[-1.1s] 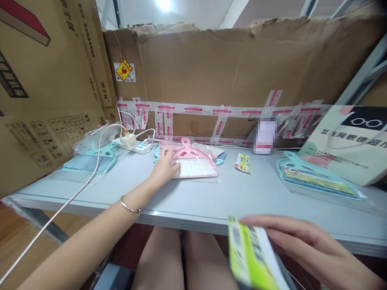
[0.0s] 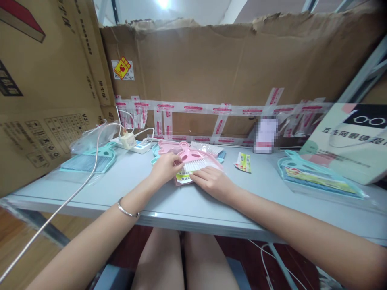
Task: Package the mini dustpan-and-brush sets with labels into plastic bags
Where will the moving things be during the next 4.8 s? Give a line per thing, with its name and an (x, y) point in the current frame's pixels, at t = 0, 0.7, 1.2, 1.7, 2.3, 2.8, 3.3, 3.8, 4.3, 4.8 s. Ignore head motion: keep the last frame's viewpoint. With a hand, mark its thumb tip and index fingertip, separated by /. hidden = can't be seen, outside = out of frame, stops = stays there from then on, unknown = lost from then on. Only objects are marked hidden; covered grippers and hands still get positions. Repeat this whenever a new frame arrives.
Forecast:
green and white paper label: (191, 175) (194, 172) (198, 173) (217, 164) (192, 175) (184, 177) (197, 175) (185, 184) (200, 165) (199, 167)
left hand: (182, 164)/(183, 167) (179, 168)/(183, 169) (176, 167)/(181, 169) (184, 166)/(182, 169) (183, 165)/(183, 169) (183, 165)/(187, 167) (184, 164)/(187, 167) (185, 164)/(186, 167) (185, 167)/(189, 170) (168, 178)/(187, 174)
right hand: (195, 179)/(191, 180) (204, 176)/(203, 175) (217, 172)/(213, 175) (221, 158)/(223, 152) (195, 175)/(194, 178) (193, 190)/(182, 181) (198, 188)/(191, 190) (196, 192)/(188, 192) (201, 174)/(194, 174) (233, 172)/(216, 173)

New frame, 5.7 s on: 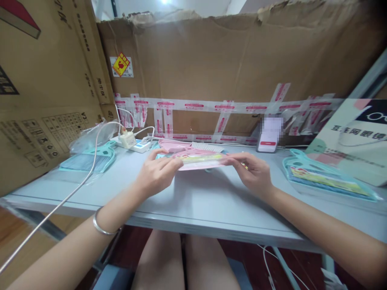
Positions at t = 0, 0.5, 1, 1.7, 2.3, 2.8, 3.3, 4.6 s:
bagged pink dustpan and brush set: (198, 158) (197, 165) (198, 171) (196, 149) (197, 153) (281, 139) hidden (336, 175)
green and white paper label: (200, 160) (200, 169) (200, 171) (197, 154) (197, 161) (284, 146) hidden (342, 180)
pink mini dustpan: (170, 146) (170, 146) (170, 146) (170, 146) (170, 146) (170, 146) (170, 146) (170, 122)
left hand: (175, 164)/(180, 168) (180, 168)/(179, 171) (192, 206)/(183, 175) (179, 161)/(171, 144) (178, 167)/(180, 152) (179, 153)/(178, 151) (179, 155)/(178, 154) (156, 117)/(148, 108)
right hand: (229, 161)/(226, 163) (221, 162)/(226, 172) (220, 166)/(228, 175) (219, 161)/(222, 148) (216, 167)/(215, 158) (304, 158)/(302, 152) unknown

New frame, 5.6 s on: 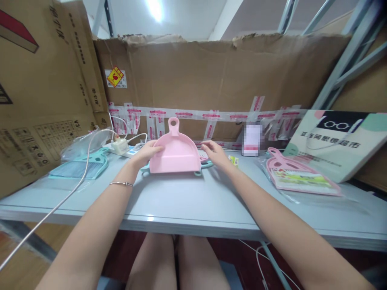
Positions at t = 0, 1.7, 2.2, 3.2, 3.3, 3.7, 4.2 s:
pink mini dustpan: (175, 154) hidden (190, 164) (185, 169) (185, 169) (179, 162) (179, 162)
pink brush with white bristles: (203, 155) (189, 164) (190, 164) (185, 170) (185, 170) (179, 161) (179, 161)
right hand: (201, 150)/(197, 148) (192, 149)/(195, 149) (194, 148)/(194, 146) (188, 150)/(196, 158) (187, 150)/(195, 158) (226, 150)/(227, 152) (233, 159)/(235, 160)

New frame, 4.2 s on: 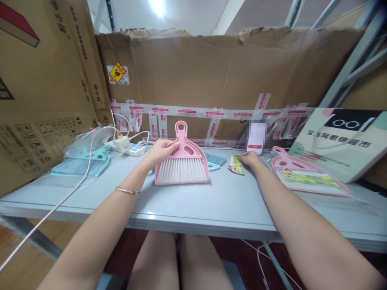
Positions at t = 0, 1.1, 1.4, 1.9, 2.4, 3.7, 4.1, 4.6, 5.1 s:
pink mini dustpan: (182, 160) (183, 156) (183, 155) (184, 152) (188, 153) (192, 151) (193, 150) (219, 136) (216, 139)
pink brush with white bristles: (182, 159) (181, 152) (181, 151) (183, 149) (187, 149) (191, 147) (192, 145) (217, 132) (215, 135)
green and white paper label: (236, 164) (185, 166) (184, 160) (187, 155) (193, 155) (200, 149) (200, 148) (226, 135) (223, 137)
clear plastic bag: (85, 143) (85, 143) (85, 143) (85, 143) (85, 143) hidden (89, 118) (174, 162) (173, 156)
left hand: (181, 144)/(169, 153) (178, 141)/(177, 146) (183, 146)/(178, 145) (183, 154)/(180, 143) (189, 153)/(182, 142) unknown
right hand: (236, 158)/(238, 159) (195, 153)/(202, 152) (197, 153)/(204, 153) (201, 149)/(210, 147) (194, 152)/(195, 148) (197, 150)/(198, 145) (198, 149)/(201, 145) (221, 138)/(226, 133) (219, 139)/(223, 135)

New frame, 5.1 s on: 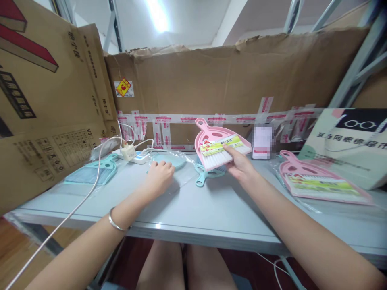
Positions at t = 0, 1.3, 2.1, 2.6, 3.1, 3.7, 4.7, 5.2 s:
pink mini dustpan: (219, 145) (203, 190) (197, 176) (193, 175) (193, 172) (187, 161) stops
pink brush with white bristles: (217, 141) (201, 184) (194, 170) (191, 170) (191, 167) (187, 156) (188, 155) (190, 155)
green and white paper label: (221, 146) (207, 185) (207, 176) (198, 178) (195, 173) (188, 160) (189, 163) (190, 163)
clear plastic bag: (175, 164) (190, 158) (190, 163) (191, 167) (192, 170) (187, 161) (188, 167) (190, 166)
left hand: (172, 177)/(172, 175) (177, 169)/(179, 172) (194, 185)/(194, 187) (182, 166)/(184, 168) (185, 180)/(186, 176) (176, 165)/(180, 163) (173, 167)/(167, 156) (167, 169)/(162, 157)
right hand: (222, 146)/(226, 141) (207, 182)/(207, 177) (200, 177)/(202, 170) (200, 175)/(203, 169) (201, 172)/(202, 166) (213, 169)/(209, 155) (208, 171)/(209, 164) (217, 189)/(209, 164)

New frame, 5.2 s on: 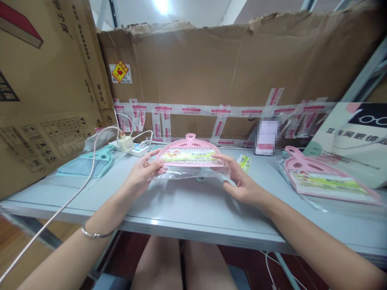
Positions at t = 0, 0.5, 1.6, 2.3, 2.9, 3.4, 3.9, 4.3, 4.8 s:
pink mini dustpan: (192, 153) (197, 149) (193, 145) (191, 153) (300, 127) (325, 172) (330, 171) stops
pink brush with white bristles: (192, 148) (196, 143) (193, 139) (191, 147) (300, 121) (322, 167) (326, 166) stops
green and white paper label: (191, 156) (200, 156) (194, 162) (191, 167) (297, 142) (333, 190) (339, 188) stops
clear plastic bag: (192, 160) (197, 151) (193, 147) (191, 155) (299, 129) (326, 175) (331, 175) stops
left hand: (167, 162)/(162, 150) (171, 177)/(177, 157) (173, 164)/(160, 147) (174, 165)/(172, 163) (165, 156)/(168, 160) (168, 157)/(170, 162) (164, 157)/(165, 158) (156, 161)/(148, 164) (152, 150)/(146, 149)
right hand: (221, 184)/(213, 158) (226, 160)/(229, 168) (217, 160)/(214, 154) (210, 163)/(214, 162) (311, 149)/(322, 144) (352, 183)/(368, 177) (370, 179)/(372, 170) (363, 169)/(371, 164) (220, 172)/(213, 170)

